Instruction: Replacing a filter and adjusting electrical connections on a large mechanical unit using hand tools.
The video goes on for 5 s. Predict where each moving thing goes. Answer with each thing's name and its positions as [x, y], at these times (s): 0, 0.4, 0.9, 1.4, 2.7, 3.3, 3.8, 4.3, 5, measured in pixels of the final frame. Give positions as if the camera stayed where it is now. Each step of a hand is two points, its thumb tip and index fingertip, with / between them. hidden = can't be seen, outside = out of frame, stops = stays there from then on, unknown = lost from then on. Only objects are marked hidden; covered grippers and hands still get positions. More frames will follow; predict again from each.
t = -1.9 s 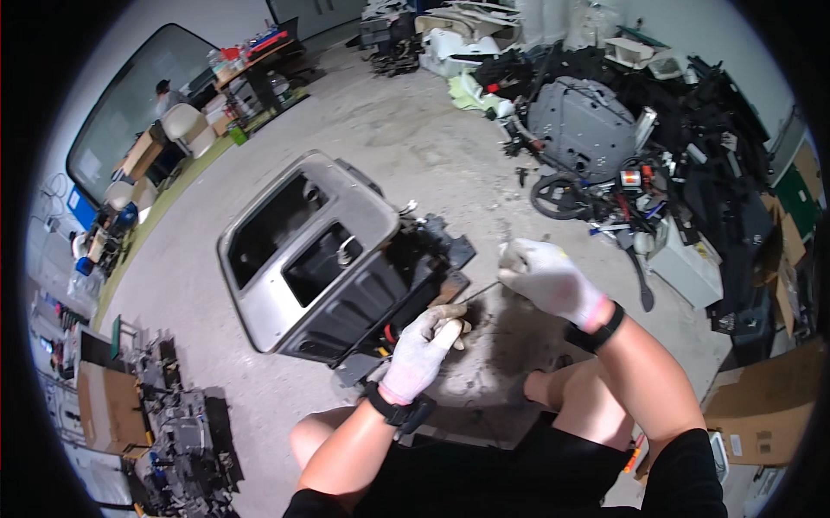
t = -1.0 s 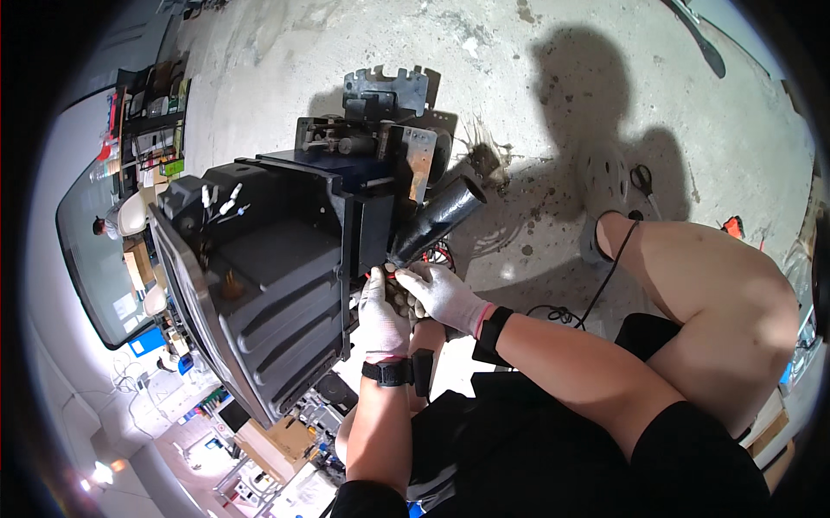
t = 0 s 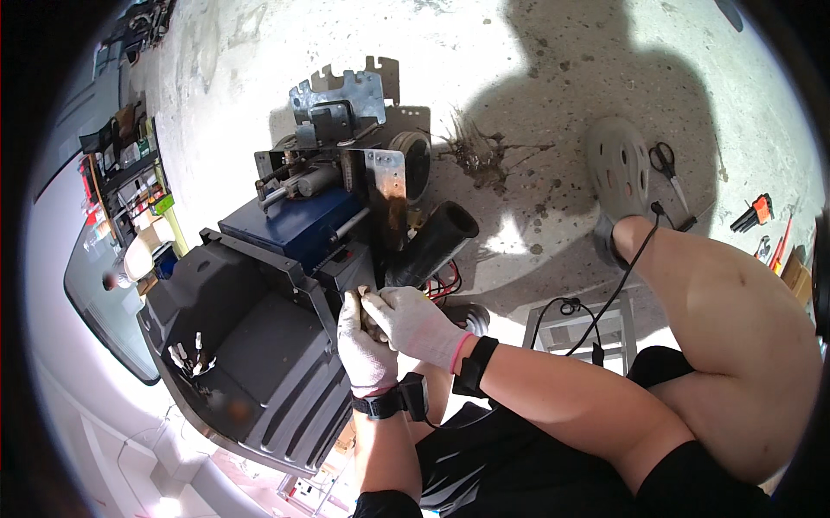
right hand: [371, 314]/[366, 311] [367, 314]/[365, 309] [366, 296]/[370, 306] [370, 333]/[364, 323] [375, 311]/[379, 310] [370, 301]/[380, 322] [379, 311]/[393, 331] [379, 298]/[377, 321] [378, 301]/[391, 313]

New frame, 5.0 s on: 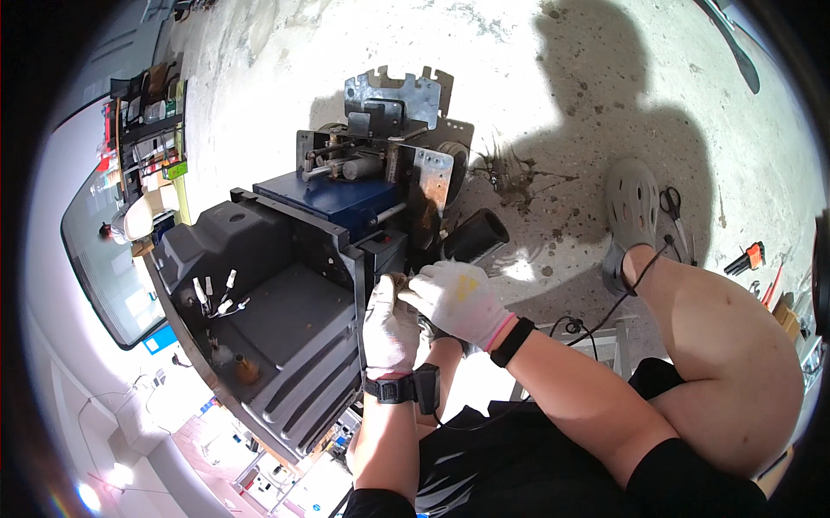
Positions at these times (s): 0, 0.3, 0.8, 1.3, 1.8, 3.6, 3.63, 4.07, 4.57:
thin metal hex key: hidden hidden hidden [387, 278] hidden [566, 245] [569, 245] [506, 338] [452, 319]
left hand: [381, 283]/[398, 278] [384, 283]/[402, 279] [404, 298]/[403, 289] [390, 294]/[419, 276] [385, 274]/[407, 263] [375, 355]/[381, 333] [383, 352]/[391, 333] [481, 317]/[497, 311] [451, 322]/[447, 310]
right hand: [410, 287]/[416, 302] [410, 283]/[407, 313] [402, 283]/[405, 320] [419, 300]/[411, 283] [405, 280]/[400, 300] [570, 264]/[576, 252] [571, 265]/[578, 255] [506, 347]/[516, 347] [457, 328]/[465, 333]

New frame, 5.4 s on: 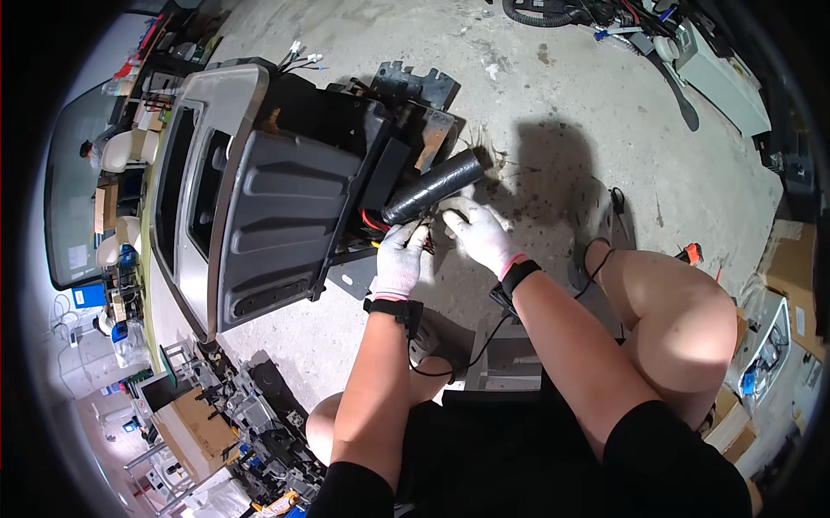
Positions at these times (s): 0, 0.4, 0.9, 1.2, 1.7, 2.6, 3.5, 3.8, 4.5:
red and yellow screwdriver: hidden hidden [700, 289] [700, 289] [700, 289] [700, 289] [700, 289] [700, 289] [741, 297]
thin metal hex key: [433, 215] [412, 240] [377, 241] hidden hidden hidden hidden hidden hidden
left hand: [427, 231]/[424, 223] [417, 242]/[419, 241] [358, 232]/[371, 232] [364, 207]/[377, 208] [360, 205]/[371, 206] [350, 208]/[366, 211] [335, 200]/[347, 195] [332, 198]/[345, 193] [357, 197]/[370, 200]
right hand: [445, 212]/[443, 204] [426, 233]/[425, 232] [387, 248]/[382, 260] [371, 238]/[371, 238] [370, 221]/[361, 235] [364, 236]/[363, 233] [689, 265]/[690, 278] [664, 347]/[677, 349] [740, 320]/[741, 320]

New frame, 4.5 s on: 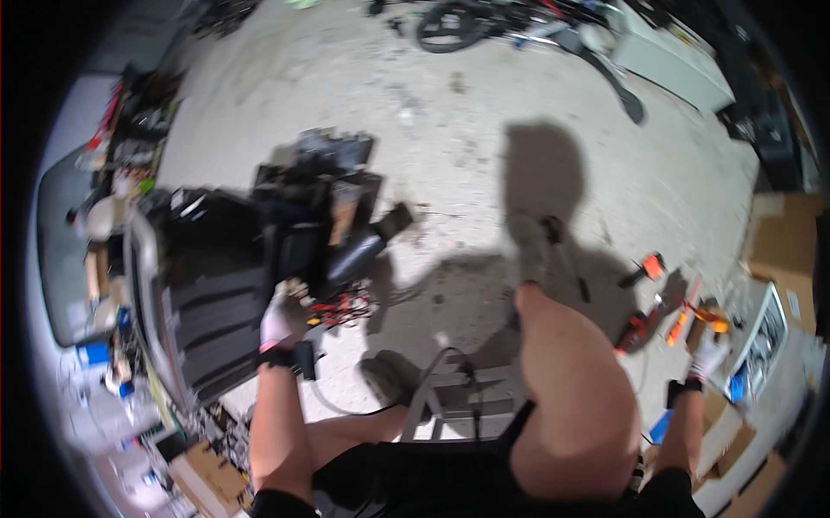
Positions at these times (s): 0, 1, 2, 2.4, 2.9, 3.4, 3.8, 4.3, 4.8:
red and yellow screwdriver: [702, 315] [340, 274] [363, 292] [343, 270] [394, 257] [341, 272] [368, 286] [360, 287] [356, 287]
left hand: [281, 282]/[292, 283] [297, 272]/[304, 266] [298, 270]/[307, 266] [302, 270]/[308, 265] [298, 272]/[306, 267] [297, 274]/[307, 273] [308, 279]/[316, 274] [289, 265]/[305, 269] [287, 273]/[300, 280]
right hand: [713, 325]/[716, 323] [312, 290]/[323, 280] [311, 287]/[320, 290] [317, 289]/[324, 275] [321, 292]/[328, 283] [322, 300]/[332, 275] [359, 291]/[375, 308] [360, 312]/[369, 293] [356, 313]/[371, 297]

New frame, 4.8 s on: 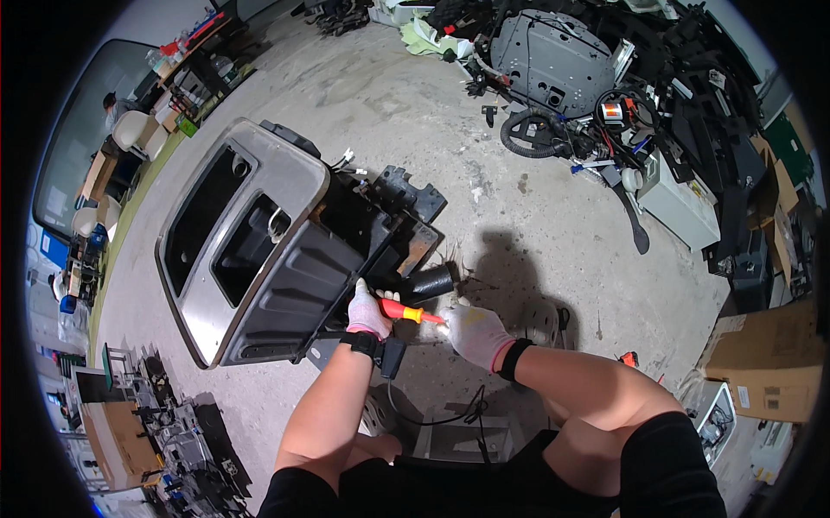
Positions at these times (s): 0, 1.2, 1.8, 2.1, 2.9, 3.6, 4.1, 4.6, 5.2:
red and yellow screwdriver: [412, 315] [420, 308] [419, 313] [397, 338] [361, 329] [369, 322] [417, 340] [452, 409] [452, 409]
left hand: [361, 277]/[374, 288] [355, 278]/[375, 272] [353, 283]/[371, 279] [350, 295]/[365, 303] [348, 286]/[362, 292] [348, 284]/[363, 291] [348, 283]/[364, 283] [357, 285]/[373, 281] [354, 284]/[366, 287]
right hand: [437, 330]/[448, 322] [444, 322]/[447, 329] [447, 323]/[452, 322] [400, 333]/[401, 338] [369, 330]/[368, 340] [377, 332]/[382, 327] [417, 348]/[425, 340] [401, 297]/[386, 324] [374, 300]/[373, 305]

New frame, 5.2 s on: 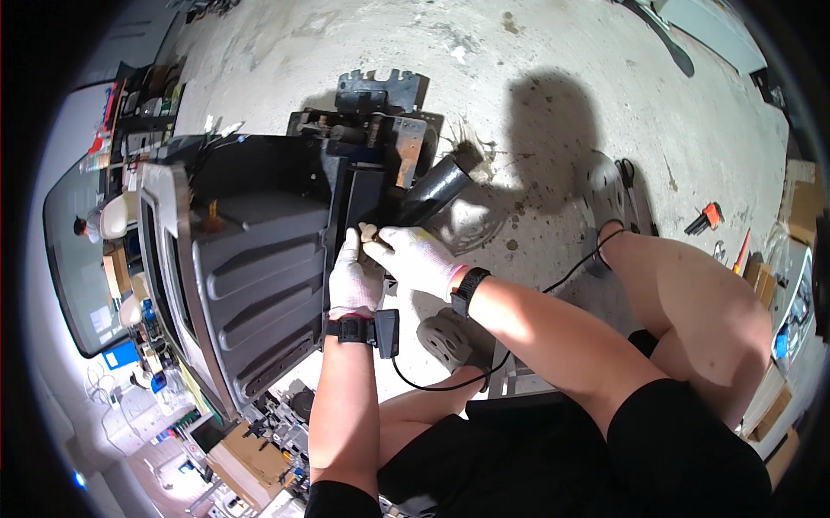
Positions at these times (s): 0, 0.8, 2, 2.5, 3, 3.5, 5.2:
thin metal hex key: [378, 242] [373, 249] [378, 252] [371, 254] [363, 256] [374, 252] [366, 247]
right hand: [373, 242]/[379, 245] [363, 247]/[359, 268] [367, 253]/[367, 274] [365, 251]/[375, 264] [374, 238]/[380, 243] [378, 225]/[383, 244] [366, 234]/[367, 244]

